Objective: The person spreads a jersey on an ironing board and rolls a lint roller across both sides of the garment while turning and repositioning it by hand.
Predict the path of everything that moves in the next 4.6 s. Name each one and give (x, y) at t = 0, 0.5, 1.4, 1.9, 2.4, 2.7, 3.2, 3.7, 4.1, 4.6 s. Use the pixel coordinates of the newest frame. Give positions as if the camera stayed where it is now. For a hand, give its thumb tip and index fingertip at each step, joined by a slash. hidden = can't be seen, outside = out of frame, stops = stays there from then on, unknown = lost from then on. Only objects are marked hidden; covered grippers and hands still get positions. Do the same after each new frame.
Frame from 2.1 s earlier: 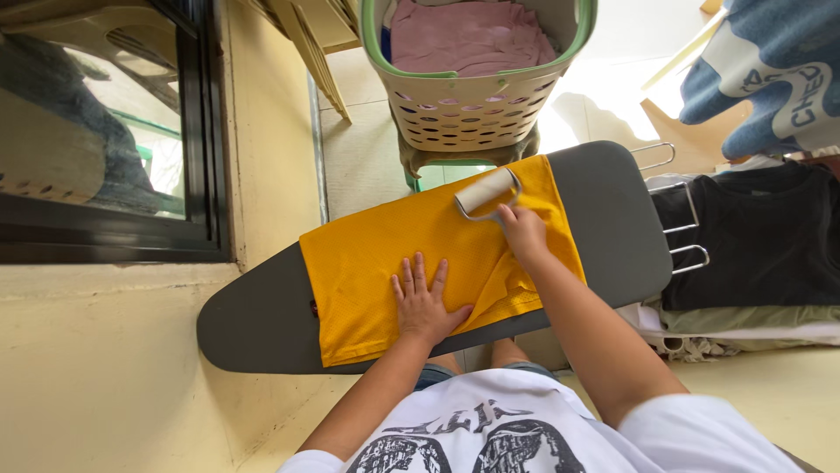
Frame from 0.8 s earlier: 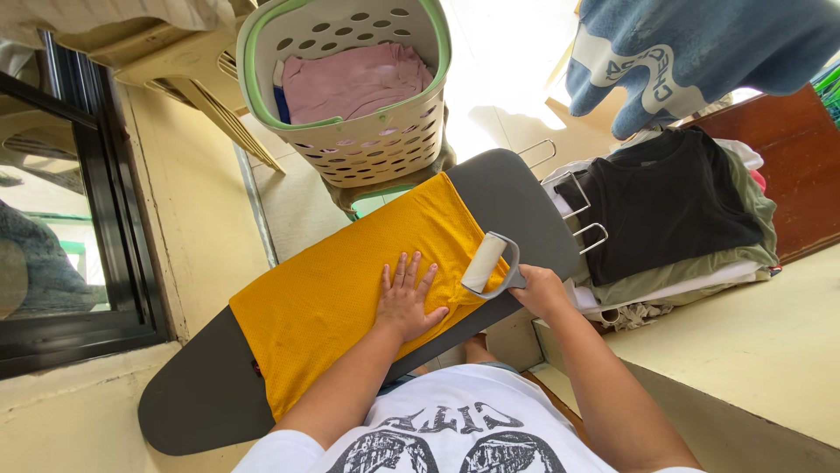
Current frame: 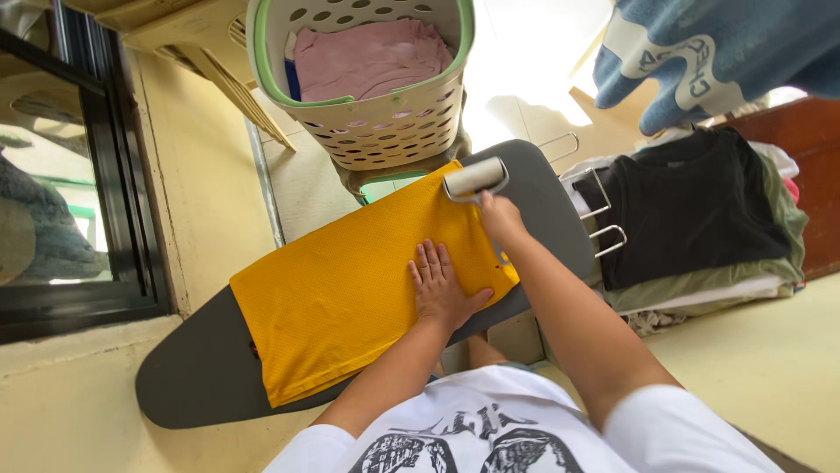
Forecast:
yellow basketball jersey with red trim: (371, 280) (376, 279) (387, 278) (383, 276) (406, 275) (421, 271) (433, 308) (413, 279) (404, 270) (400, 269)
lint roller with gray handle: (478, 184) (503, 224) (443, 166) (566, 225) (577, 184) (577, 184) (577, 184) (577, 184) (561, 172) (398, 326)
left hand: (490, 289)/(435, 242) (498, 286)/(442, 236) (490, 303)/(430, 263) (468, 306)/(421, 270) (340, 346)/(298, 359) (352, 361)/(350, 354) (365, 440)/(362, 426) (357, 423)/(335, 419) (316, 380)/(293, 388) (315, 395)/(317, 398)
right hand: (487, 198)/(488, 215) (516, 231)/(516, 246) (454, 176)/(462, 188) (583, 234)/(589, 239) (483, 279)/(489, 246) (538, 251)/(531, 244) (591, 348)/(586, 346) (576, 333)/(581, 320) (561, 198)/(590, 182) (416, 314)/(427, 302)

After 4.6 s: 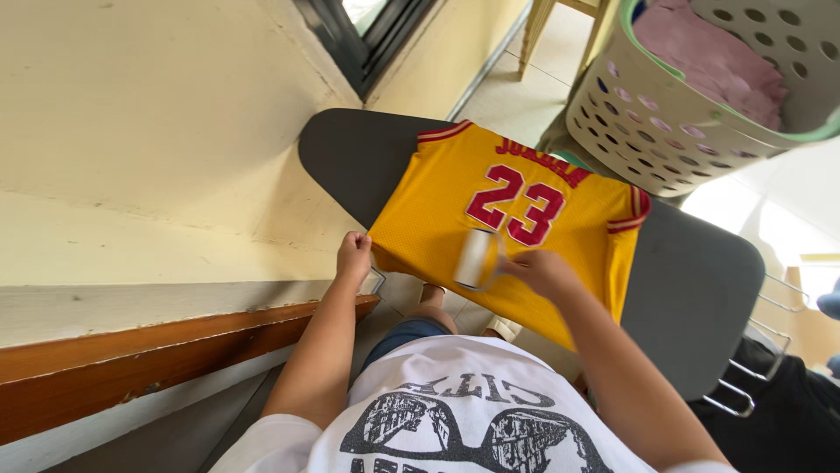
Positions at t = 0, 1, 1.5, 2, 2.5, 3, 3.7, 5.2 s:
yellow basketball jersey with red trim: (512, 230) (498, 225) (497, 220) (495, 216) (499, 217) (496, 215) (500, 218) (490, 233)
lint roller with gray handle: (483, 260) (491, 205) (476, 194) (455, 187) (435, 173) (421, 155) (501, 161) (482, 200)
left hand: (370, 237)/(368, 241) (367, 235)/(362, 229) (367, 234)/(353, 227) (370, 233)/(374, 223) (382, 223)/(391, 206) (391, 207)/(398, 191) (402, 193)/(405, 168) (387, 198)/(400, 170)
right hand: (501, 267)/(511, 269) (505, 209)/(505, 210) (484, 195)/(501, 195) (469, 184)/(487, 187) (463, 176)/(474, 180) (453, 160)/(466, 163) (513, 164)/(529, 176) (492, 207)/(506, 208)

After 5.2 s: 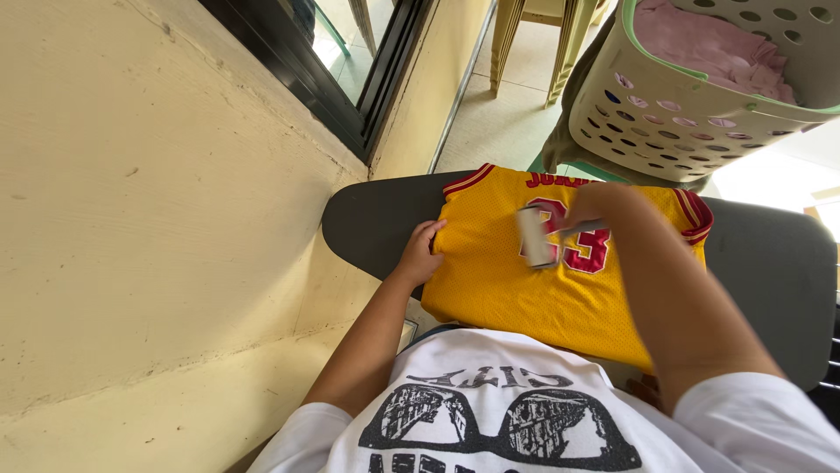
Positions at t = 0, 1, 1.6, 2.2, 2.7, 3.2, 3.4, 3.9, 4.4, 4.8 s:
yellow basketball jersey with red trim: (558, 267) (563, 260) (561, 258) (561, 259) (567, 261) (569, 262) (567, 265) (579, 268) stops
lint roller with gray handle: (542, 236) (570, 267) (531, 281) (461, 291) (479, 277) (517, 255) (547, 253) (554, 238) (558, 224) (571, 240)
left hand: (440, 257)/(445, 225) (429, 287)/(429, 279) (427, 306)/(433, 284) (428, 297)/(419, 272) (437, 292)/(434, 276) (452, 270)/(455, 255) (451, 266)/(459, 245) (519, 275)/(504, 222) stops
right hand: (552, 241)/(563, 235) (575, 266)/(595, 266) (545, 278)/(562, 273) (489, 285)/(503, 281) (512, 274)/(526, 270) (550, 262)/(566, 266) (570, 255)/(584, 256) (577, 246)/(586, 254) (576, 243)/(578, 255) (586, 263)/(585, 281)

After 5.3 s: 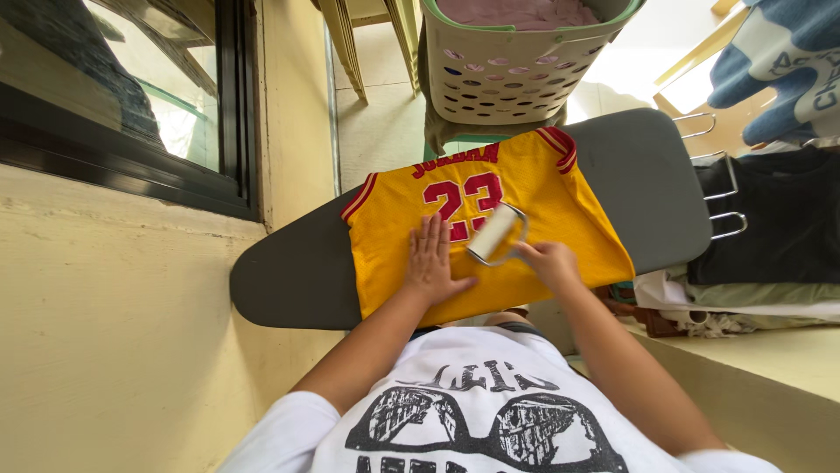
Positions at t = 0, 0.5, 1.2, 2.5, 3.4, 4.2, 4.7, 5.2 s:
yellow basketball jersey with red trim: (479, 230) (478, 227) (477, 227) (467, 235) (500, 236) (505, 259) (495, 223) (494, 221)
lint roller with gray handle: (500, 236) (515, 220) (515, 174) (596, 243) (695, 168) (695, 168) (695, 168) (548, 230)
left hand: (473, 276)/(437, 218) (485, 279)/(458, 219) (482, 281)/(455, 221) (512, 269)/(495, 208) (420, 293)/(384, 287) (419, 372)/(415, 370) (398, 319)/(372, 316) (401, 299)/(375, 301)
right hand: (527, 249)/(538, 259) (534, 232)/(544, 253) (531, 193)/(541, 216) (606, 256)/(606, 271) (600, 242)/(613, 223) (621, 317)/(618, 314) (658, 229)/(671, 220) (576, 203)/(568, 199)

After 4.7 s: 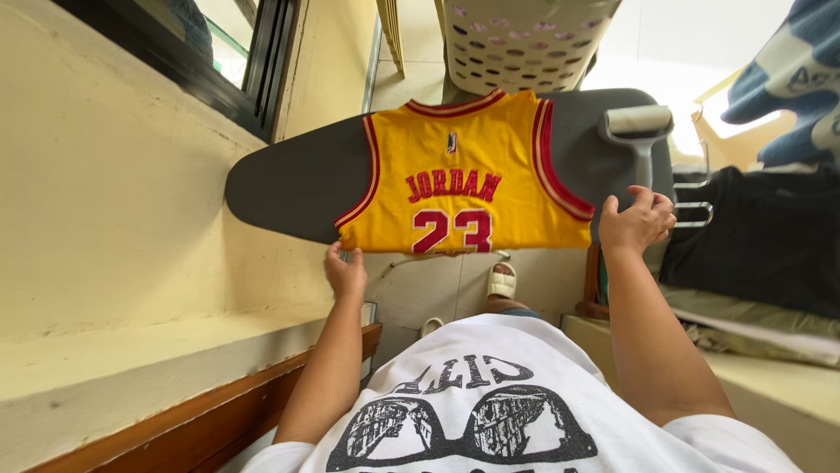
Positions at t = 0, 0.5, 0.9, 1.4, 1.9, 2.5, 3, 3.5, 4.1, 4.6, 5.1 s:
yellow basketball jersey with red trim: (466, 181) (465, 179) (462, 182) (459, 182) (447, 180) (447, 182) (450, 180) (449, 185) (452, 188) (455, 187) (453, 195)
lint roller with gray handle: (639, 133) (497, 174) (367, 224) (346, 221) (364, 193) (418, 126) (415, 128) (405, 126) (474, 160) (496, 168) (501, 181)
left hand: (359, 251)/(338, 246) (365, 232)/(342, 232) (348, 235)/(344, 233) (343, 242)/(342, 236) (345, 240)/(338, 233) (344, 223)/(337, 226) (362, 210)/(354, 209) stops
right hand: (612, 202)/(626, 196) (533, 161)/(531, 162) (395, 216)/(405, 213) (381, 211)/(391, 209) (388, 184)/(398, 179) (430, 132)/(438, 127) (430, 132)/(442, 133) (428, 131)/(441, 131) (489, 158)/(504, 157) (506, 173)/(520, 174) (503, 183)/(524, 184)

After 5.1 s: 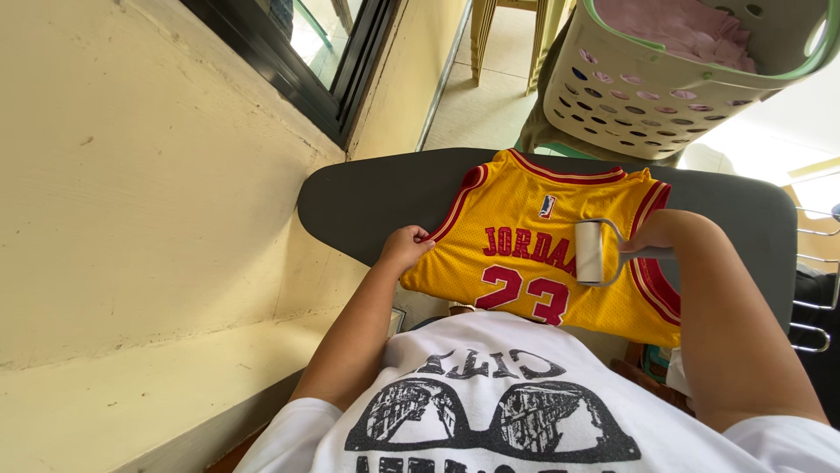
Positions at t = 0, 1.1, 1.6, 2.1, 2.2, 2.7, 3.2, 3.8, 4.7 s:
lint roller with gray handle: (600, 252) (559, 260) (577, 247) (527, 229) (484, 236) (439, 229) (463, 206) (513, 194) (594, 208)
left hand: (433, 243)/(427, 241) (412, 260)/(417, 250) (413, 268)/(416, 246) (405, 252)/(401, 243) (404, 253)/(399, 243) (401, 253)/(396, 245) (415, 252)/(400, 248) (507, 242)/(491, 192) (561, 253)/(565, 194)
right hand: (596, 249)/(616, 252) (569, 260)/(592, 264) (574, 246)/(595, 248) (534, 225)/(551, 223) (500, 232)/(518, 229) (457, 220)/(468, 213) (481, 195)/(495, 190) (540, 201)/(555, 201) (617, 224)/(628, 238)

